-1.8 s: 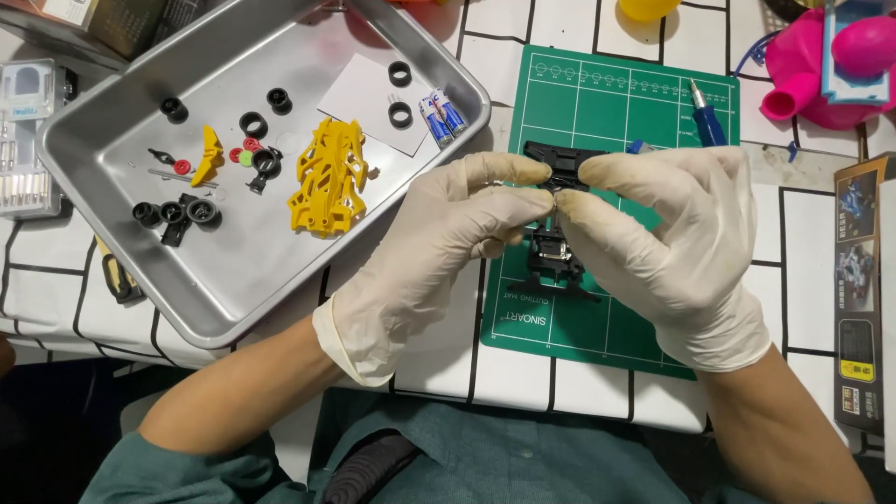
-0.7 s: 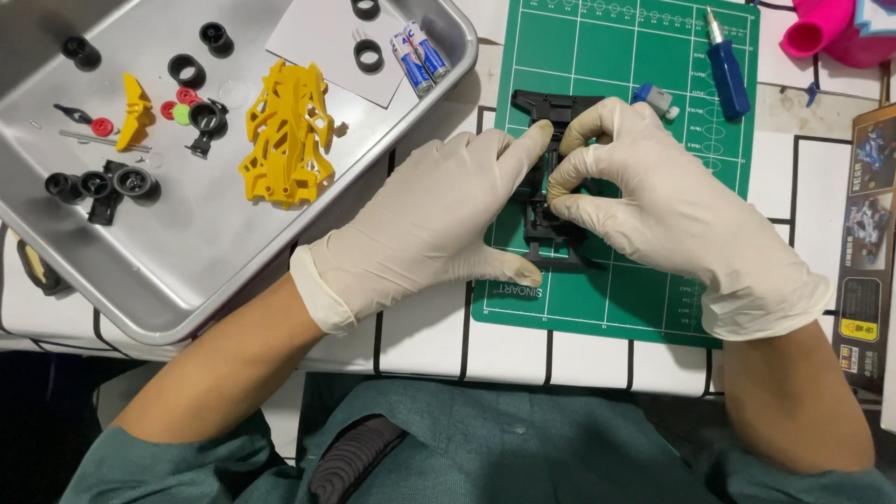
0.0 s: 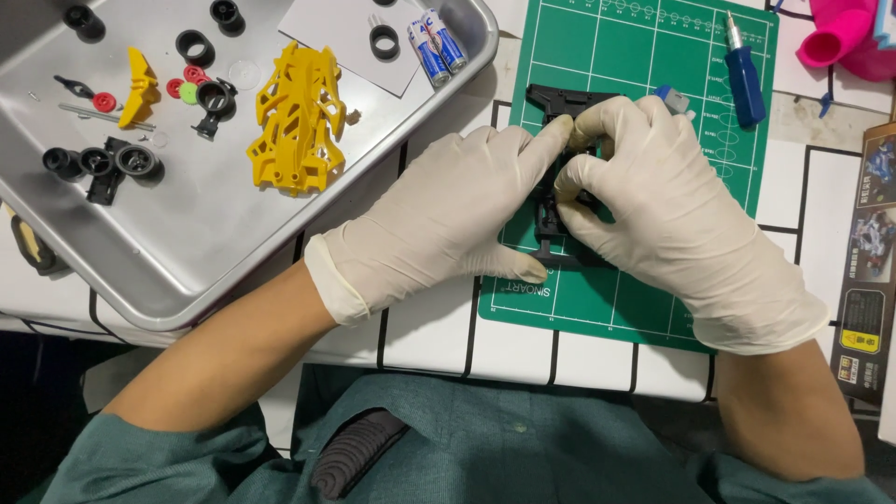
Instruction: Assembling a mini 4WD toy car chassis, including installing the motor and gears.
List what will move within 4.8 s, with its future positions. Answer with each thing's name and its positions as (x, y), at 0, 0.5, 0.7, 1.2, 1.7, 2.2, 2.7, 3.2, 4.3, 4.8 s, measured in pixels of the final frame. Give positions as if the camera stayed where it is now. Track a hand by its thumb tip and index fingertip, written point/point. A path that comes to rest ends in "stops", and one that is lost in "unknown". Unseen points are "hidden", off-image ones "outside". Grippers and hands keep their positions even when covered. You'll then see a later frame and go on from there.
right hand: (563, 201)/(574, 180) (571, 199)/(583, 177) (561, 207)/(567, 178) (557, 205)/(568, 178) (563, 200)/(571, 175) (559, 192)/(569, 173) (596, 169)/(582, 174) (599, 189)/(567, 181) (662, 155)/(625, 149) (667, 141)/(627, 127)

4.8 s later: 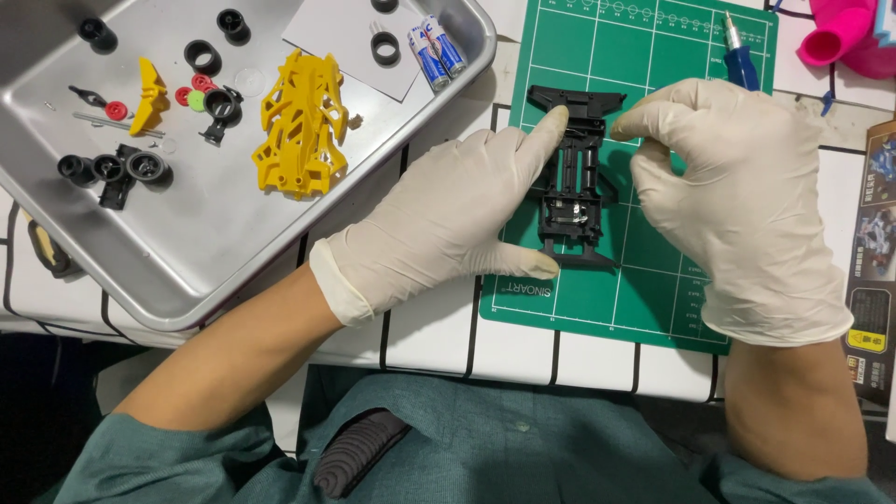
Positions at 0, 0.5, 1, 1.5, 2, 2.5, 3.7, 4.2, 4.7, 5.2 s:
small black plastic gear cover: (119, 183) (119, 183) (119, 183) (126, 169) (114, 145) (124, 145) (655, 101) (629, 99) (601, 109) (590, 111)
left hand: (552, 283)/(559, 112) (567, 265)/(564, 113) (476, 172)/(485, 130) (154, 190)/(124, 134) (110, 164)/(113, 104) (116, 166)/(122, 126) (652, 123)/(649, 53) (631, 118)/(618, 59) (572, 108)/(589, 92) (550, 125)/(557, 111)
right hand: (663, 141)/(623, 127) (641, 146)/(617, 123) (644, 140)/(619, 120) (641, 142)/(615, 120) (638, 140)/(613, 123) (634, 141)/(612, 121) (678, 102)/(653, 88) (654, 126)/(648, 97) (618, 123)/(615, 106) (607, 120)/(603, 116)

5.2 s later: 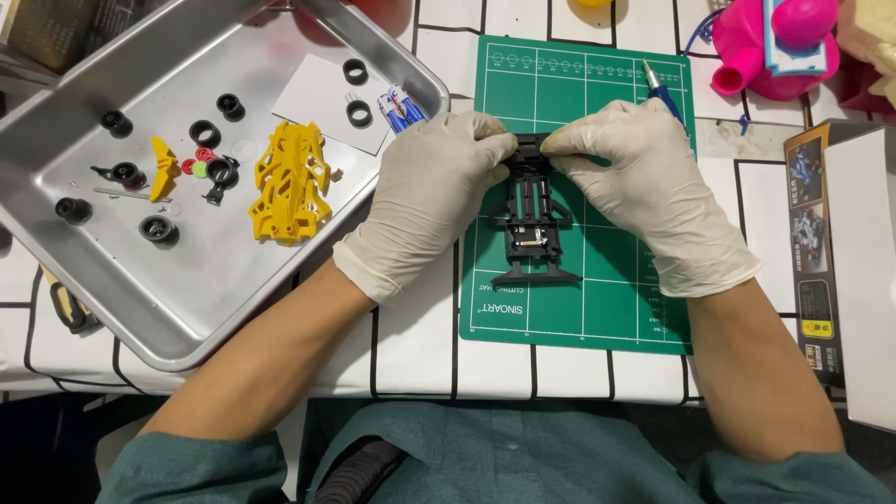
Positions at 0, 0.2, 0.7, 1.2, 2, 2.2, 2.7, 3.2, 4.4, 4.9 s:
small black plastic gear cover: (529, 148) (529, 150) (528, 150) (529, 150) (529, 149) (529, 148) (528, 150) (528, 150) (542, 152) (572, 118)
left hand: (500, 162)/(503, 150) (500, 166)/(496, 159) (497, 159)/(493, 167) (488, 150)/(501, 150) (492, 149)/(502, 156) (495, 149)/(502, 156) (505, 166)/(505, 150) (498, 160)/(501, 152) (496, 141)/(501, 163) (480, 147)/(495, 127)
right hand: (547, 154)/(543, 151) (548, 153)/(542, 152) (551, 155)/(540, 153) (551, 157)/(541, 157) (546, 161)/(541, 153) (546, 161)/(542, 152) (554, 157)/(542, 153) (553, 164)/(539, 159) (553, 157)/(544, 144) (590, 122)/(585, 105)

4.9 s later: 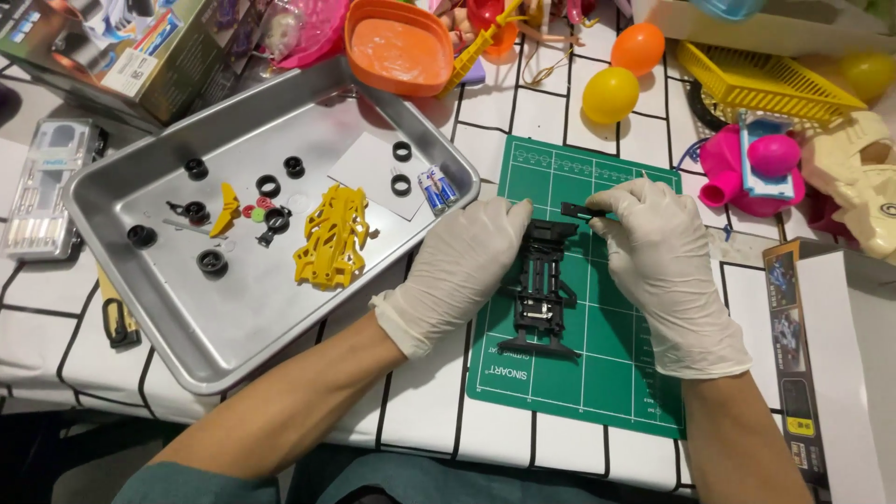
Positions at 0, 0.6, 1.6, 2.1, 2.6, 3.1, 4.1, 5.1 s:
yellow toy car body shell: (333, 238) (333, 238) (267, 200) (279, 206) stops
thin metal terminal strip: hidden hidden (348, 227) (416, 227) (493, 226) (579, 225) hidden hidden
left hand: (503, 226)/(517, 212) (517, 262)/(525, 230) (271, 230)/(236, 155) (351, 241)/(339, 241) (386, 241)/(379, 254) (559, 232)/(577, 213) (524, 251)/(529, 238) (527, 269)/(521, 253)
right hand: (596, 217)/(593, 203) (597, 229)/(596, 211) (588, 240)/(596, 214) (589, 238)/(599, 212) (589, 223)/(594, 203) (584, 227)/(586, 213) (567, 250)/(558, 245) (559, 247)/(552, 243)

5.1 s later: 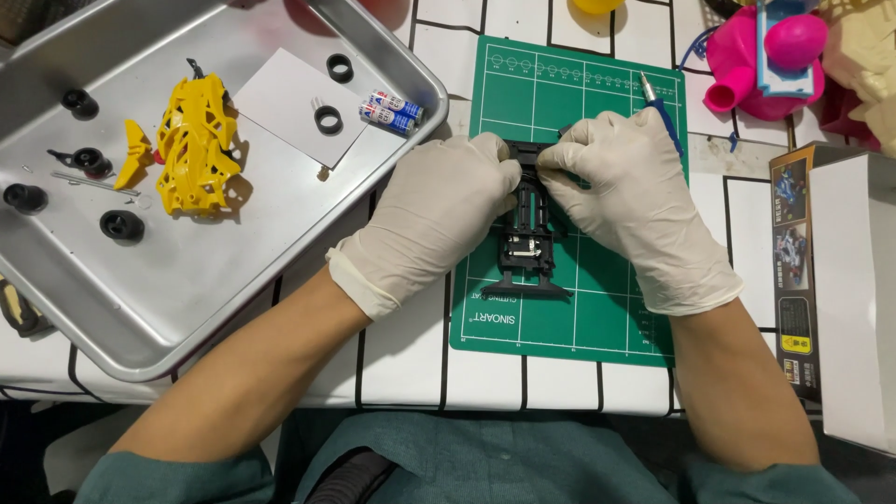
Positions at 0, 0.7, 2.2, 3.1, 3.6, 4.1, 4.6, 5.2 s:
small black plastic gear cover: hidden hidden hidden hidden (561, 139) (576, 147) (573, 142) (575, 124)
left hand: (511, 200)/(504, 181) (512, 191)/(500, 181) (495, 191)/(516, 153) (503, 198)/(501, 180) (502, 190)/(495, 174) (490, 152)/(505, 153) (491, 154)/(500, 156) (498, 144)/(506, 141)
right hand: (547, 172)/(540, 167) (529, 164)/(527, 163) (522, 151)/(530, 156) (529, 164)/(535, 163) (560, 134)/(571, 132) (597, 134)/(607, 108) (577, 169)/(581, 135) (587, 127)/(585, 124)

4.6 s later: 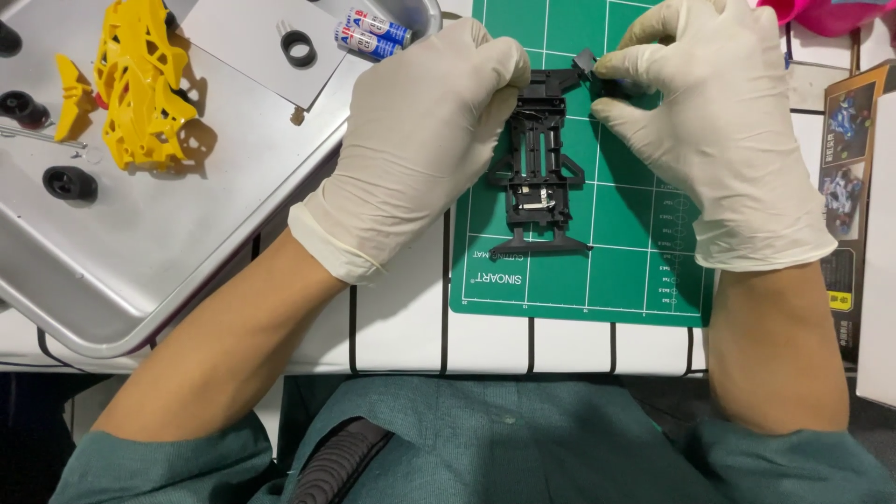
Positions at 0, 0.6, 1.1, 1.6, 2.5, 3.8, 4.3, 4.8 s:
small black plastic gear cover: (592, 70) (597, 45) (533, 94) stops
left hand: (495, 87)/(506, 89) (503, 73)/(512, 69) (508, 83)/(517, 71) (506, 112)/(497, 96) (476, 101)/(479, 107) (497, 97)/(477, 109) (482, 96)/(477, 108) (497, 92)/(485, 105)
right hand: (596, 104)/(603, 61) (612, 49)/(610, 45) (550, 107)/(545, 106) (551, 109)/(546, 105) (560, 105)/(551, 97) stops

